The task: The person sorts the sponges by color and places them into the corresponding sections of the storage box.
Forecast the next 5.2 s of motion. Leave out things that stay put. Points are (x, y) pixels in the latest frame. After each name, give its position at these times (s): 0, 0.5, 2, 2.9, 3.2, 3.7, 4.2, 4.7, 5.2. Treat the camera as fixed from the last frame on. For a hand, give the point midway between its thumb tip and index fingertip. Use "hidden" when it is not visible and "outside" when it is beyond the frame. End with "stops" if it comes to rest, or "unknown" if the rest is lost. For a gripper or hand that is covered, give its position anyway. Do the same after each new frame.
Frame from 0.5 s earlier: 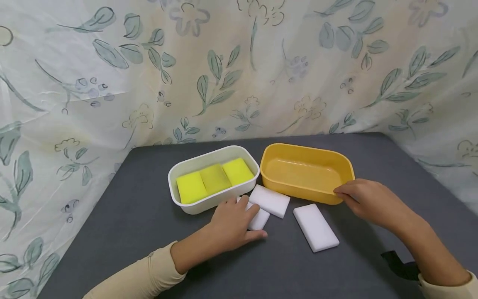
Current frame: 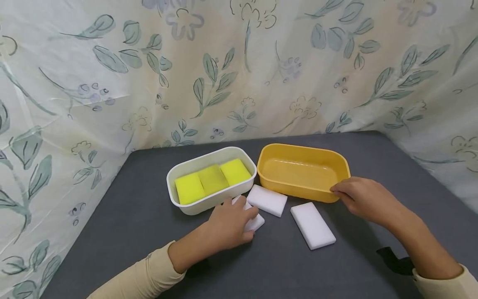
white rectangular sponge: (251, 216) (249, 216) (268, 185) (272, 177) (273, 175) (276, 174) (275, 173) (277, 175) (279, 172)
left hand: (256, 227) (249, 231) (270, 194) (269, 182) (268, 178) (269, 177) (274, 172) (275, 176) (273, 180)

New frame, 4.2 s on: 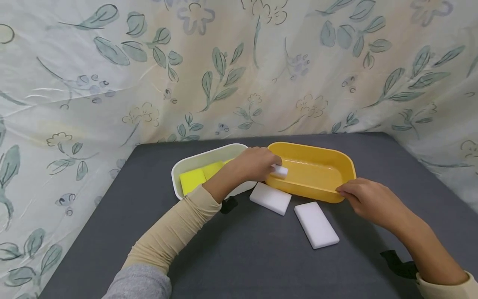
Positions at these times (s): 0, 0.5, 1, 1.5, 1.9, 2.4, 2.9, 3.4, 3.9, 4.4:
white rectangular sponge: (270, 199) (270, 199) (270, 199) (270, 199) (270, 199) (270, 199) (270, 199) (282, 197) (268, 211) (264, 203)
left hand: (278, 170) (280, 174) (277, 178) (277, 181) (275, 183) (274, 181) (284, 198) (285, 203) (274, 220) (271, 214)

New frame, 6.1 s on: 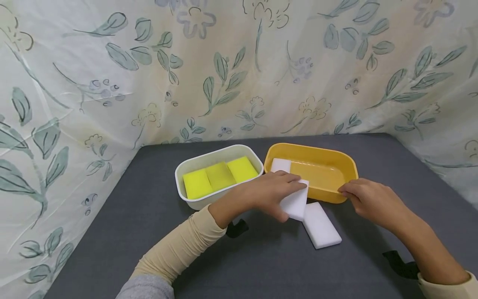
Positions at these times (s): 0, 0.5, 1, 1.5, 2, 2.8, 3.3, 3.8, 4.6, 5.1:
white rectangular sponge: (296, 200) (298, 196) (303, 194) (303, 184) (304, 179) (314, 184) (314, 185) (310, 177) (306, 171) (303, 170)
left hand: (300, 202) (299, 202) (301, 201) (300, 191) (301, 183) (310, 188) (313, 186) (312, 190) (316, 188) (310, 187)

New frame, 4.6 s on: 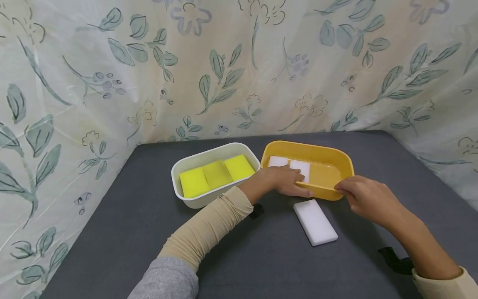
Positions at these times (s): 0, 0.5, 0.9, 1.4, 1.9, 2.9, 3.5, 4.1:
white rectangular sponge: (315, 222) (315, 222) (315, 222) (315, 222) (323, 226) (323, 220) (318, 206) (317, 206)
left hand: (311, 186) (305, 186) (304, 189) (314, 186) (325, 227) (327, 223) (322, 211) (320, 211)

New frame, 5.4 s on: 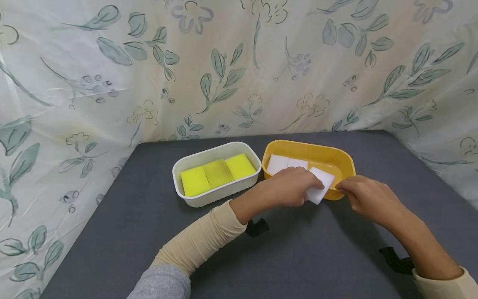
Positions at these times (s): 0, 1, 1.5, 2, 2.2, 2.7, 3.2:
white rectangular sponge: (319, 185) (330, 183) (335, 180) (330, 174) stops
left hand: (317, 194) (329, 186) (334, 184) (335, 188) (334, 190) (330, 191) (340, 193)

